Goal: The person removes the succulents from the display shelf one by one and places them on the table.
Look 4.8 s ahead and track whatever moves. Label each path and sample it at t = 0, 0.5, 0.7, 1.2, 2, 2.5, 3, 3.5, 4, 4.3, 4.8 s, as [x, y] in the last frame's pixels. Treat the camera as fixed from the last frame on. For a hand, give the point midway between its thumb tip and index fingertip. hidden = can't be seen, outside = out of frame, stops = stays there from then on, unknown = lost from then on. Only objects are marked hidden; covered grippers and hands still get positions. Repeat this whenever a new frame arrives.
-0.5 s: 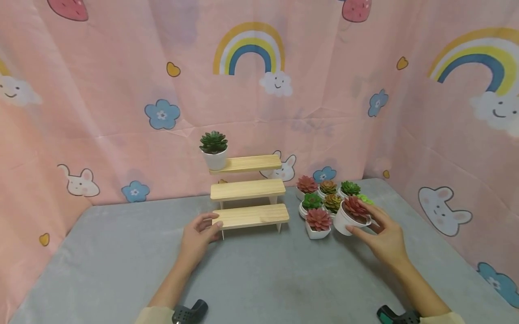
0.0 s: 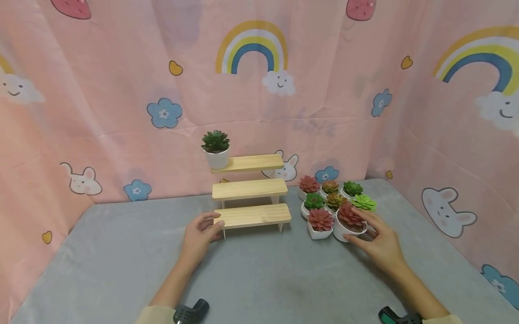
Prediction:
dark green succulent in white pot: [216, 149] [216, 149] [216, 149] [216, 149] [216, 149] [216, 149] [216, 149] [217, 152] [215, 151] [219, 150] [239, 154]
right hand: [353, 220] [350, 222] [349, 221] [349, 214] [285, 179] [240, 156] [222, 145] [218, 146] [217, 146] [221, 145] [245, 155]

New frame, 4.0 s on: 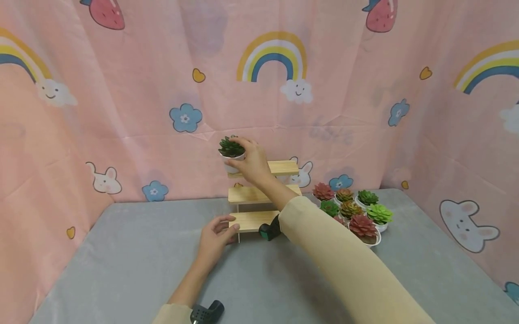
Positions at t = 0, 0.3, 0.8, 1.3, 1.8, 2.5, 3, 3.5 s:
dark green succulent in white pot: [233, 156] [237, 154] [258, 159] [295, 178] [350, 191] [395, 209] [409, 216] [398, 228]
right hand: [235, 151] [239, 150] [264, 160] [301, 180] [357, 192] [401, 207] [413, 212] [406, 225]

